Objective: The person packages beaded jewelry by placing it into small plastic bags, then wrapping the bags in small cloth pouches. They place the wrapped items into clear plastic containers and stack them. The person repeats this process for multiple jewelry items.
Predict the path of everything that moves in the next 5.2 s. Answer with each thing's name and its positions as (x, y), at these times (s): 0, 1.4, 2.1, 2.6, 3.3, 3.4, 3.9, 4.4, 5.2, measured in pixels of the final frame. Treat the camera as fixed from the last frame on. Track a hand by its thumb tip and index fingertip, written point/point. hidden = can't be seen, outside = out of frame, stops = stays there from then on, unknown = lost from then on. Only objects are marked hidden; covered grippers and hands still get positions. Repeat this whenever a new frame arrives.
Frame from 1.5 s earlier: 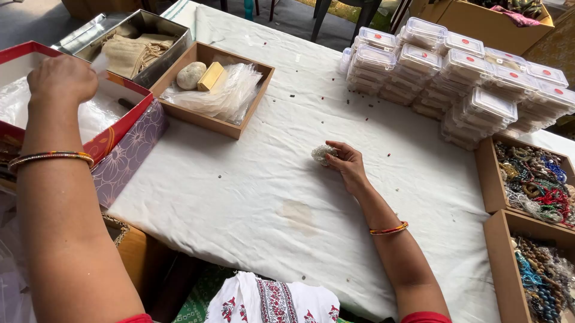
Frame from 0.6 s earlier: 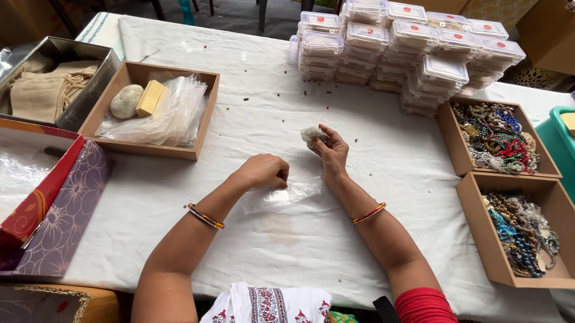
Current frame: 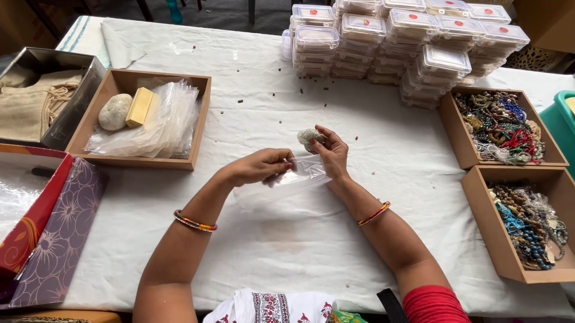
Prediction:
pale green beaded jewelry: (309, 138) (302, 137) (295, 140) (297, 148) (299, 146) (300, 145) (302, 144) (308, 168) (279, 148)
small clear plastic bag: (292, 178) (275, 109) (281, 113) (282, 115) (271, 120) (274, 121) (304, 132) (315, 147) (294, 135)
left hand: (292, 165)/(294, 173) (273, 139)/(281, 145) (278, 150)/(286, 135) (283, 153)/(293, 129) (281, 141)/(294, 131) (286, 143)/(297, 135) (284, 140)/(272, 112) (300, 162)/(310, 145) (278, 134)/(283, 126)
right hand: (314, 139)/(316, 126) (305, 143)/(306, 127) (300, 148)/(297, 136) (296, 153)/(296, 138) (280, 170)/(280, 150) (287, 154)/(289, 148) (328, 120)/(318, 119) (337, 122)/(342, 129) (318, 140)/(324, 135)

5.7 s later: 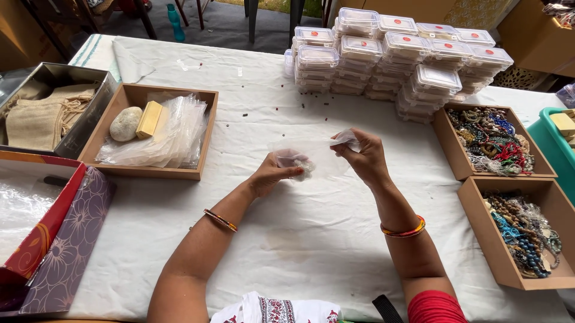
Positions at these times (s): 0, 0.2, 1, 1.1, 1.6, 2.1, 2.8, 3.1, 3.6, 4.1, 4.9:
pale green beaded jewelry: (301, 168) (300, 163) (292, 159) (289, 159) (296, 161) (278, 157) (308, 156) (309, 158) (306, 168) (303, 174) hidden
small clear plastic bag: (316, 157) (314, 153) (314, 147) (313, 148) (314, 152) (309, 144) (332, 135) (330, 135) (316, 142) (308, 158) (302, 170)
left hand: (299, 168)/(304, 156) (298, 164)/(301, 157) (290, 150)/(294, 143) (290, 151)/(292, 144) (291, 156)/(292, 148) (278, 154)/(279, 151) (308, 165)/(300, 154) (303, 161)/(298, 160) (306, 171)/(299, 162) (304, 171)/(302, 162) (294, 169)/(294, 158)
right hand: (332, 147)/(333, 140) (335, 143)/(337, 138) (334, 144)/(335, 133) (332, 150)/(333, 144) (335, 149)/(335, 143) (352, 141)/(350, 127) (310, 160)/(307, 147) (315, 151)/(308, 146) (311, 156)/(303, 156) (303, 163)/(301, 161) (298, 183)/(293, 159)

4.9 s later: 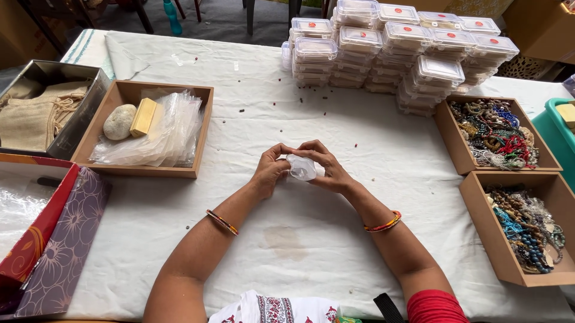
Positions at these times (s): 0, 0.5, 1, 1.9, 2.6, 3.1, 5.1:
small clear plastic bag: (302, 167) (298, 169) (307, 154) (298, 166) (299, 157) (297, 157) (314, 143)
left hand: (293, 166)/(293, 154) (290, 158)/(291, 156) (297, 159)/(299, 153) (296, 162)/(297, 157) (300, 159)/(295, 155) (303, 166)/(297, 151) outside
right hand: (298, 180)/(292, 155) (295, 191)/(292, 158) (309, 160)/(303, 157) (306, 165)/(296, 161) (302, 164)/(299, 146) (306, 159)/(299, 149) (315, 139)/(314, 133)

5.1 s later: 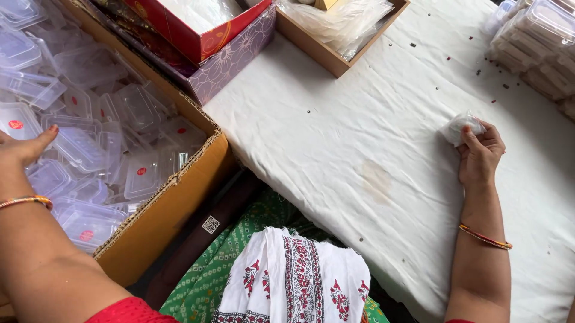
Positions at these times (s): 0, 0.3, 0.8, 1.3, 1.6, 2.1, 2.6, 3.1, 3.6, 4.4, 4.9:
small clear plastic bag: (462, 128) (460, 130) (457, 133) (463, 143) (488, 144) (475, 146) (472, 146) (471, 146) (472, 150) (485, 146) (493, 143)
clear hinged plastic container: (76, 146) (75, 127) (103, 95) (363, 123) (434, 165) (521, 163) stops
beige cloth drawstring pouch: hidden hidden hidden hidden hidden hidden outside outside outside (473, 42) (418, 137)
left hand: (46, 129)/(6, 130) (58, 118)/(46, 94) (64, 83)/(68, 46) (400, 59)/(406, 62) (485, 141)/(479, 139) (430, 47)/(432, 44) outside outside outside (463, 5)/outside (410, 169)/(416, 158)
right hand: (467, 124)/(470, 119) (464, 127)/(467, 121) (462, 130)/(468, 123) (465, 140)/(469, 132) (480, 143)/(491, 134) (476, 143)/(487, 134) (476, 145)/(484, 138) (476, 144)/(480, 137) (474, 148)/(479, 140) (376, 163)/(368, 147) (488, 144)/(503, 135)

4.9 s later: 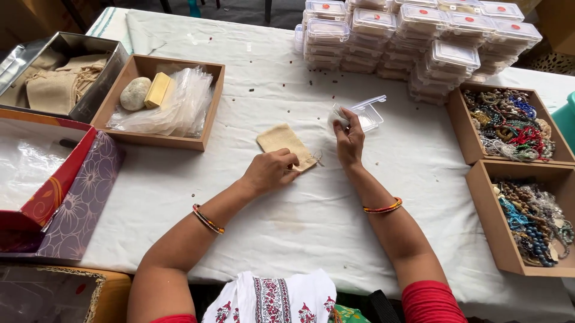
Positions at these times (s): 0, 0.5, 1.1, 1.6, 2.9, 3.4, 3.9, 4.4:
small clear plastic bag: (339, 118) (292, 154) (297, 145) (294, 150) hidden hidden hidden hidden
beige cloth drawstring pouch: (286, 147) (287, 131) (285, 126) (283, 126) (292, 130) (292, 129) (292, 131) (293, 144)
left hand: (299, 173)/(298, 162) (283, 148)/(283, 150) (288, 150)/(297, 138) (285, 152)/(296, 145) (290, 154)/(292, 151) (290, 155)/(292, 154) (290, 152)/(289, 145) (269, 156)/(275, 151)
right hand: (336, 121)/(340, 109) (298, 161)/(290, 154) (301, 152)/(295, 147) (298, 157)/(300, 149) (297, 145)/(294, 133) (296, 148)/(294, 133) (302, 153)/(298, 140) (304, 168)/(296, 156)

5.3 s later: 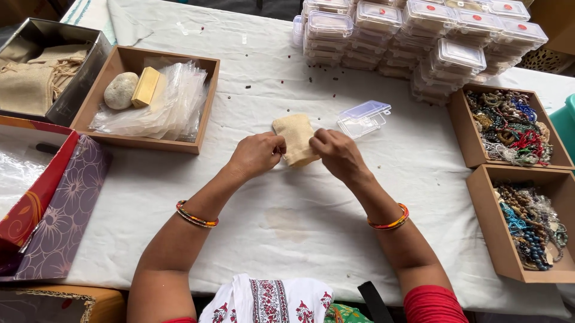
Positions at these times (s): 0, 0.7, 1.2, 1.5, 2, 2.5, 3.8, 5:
beige cloth drawstring pouch: (296, 139) (295, 137) (297, 140) (293, 150) (297, 149) (295, 153) (296, 157) (315, 150)
left hand: (278, 154)/(279, 154) (293, 158)/(290, 151) (298, 161)/(296, 152) (295, 165)/(289, 164) (288, 148)/(285, 152) (295, 156)/(295, 152) (295, 150)/(294, 150) (314, 150)/(310, 134)
right hand: (316, 144)/(317, 145) (313, 173)/(299, 160) (315, 151)/(308, 145) (300, 170)/(295, 158) (301, 163)/(300, 140) (303, 156)/(301, 143) (301, 153)/(300, 151) (312, 157)/(317, 146)

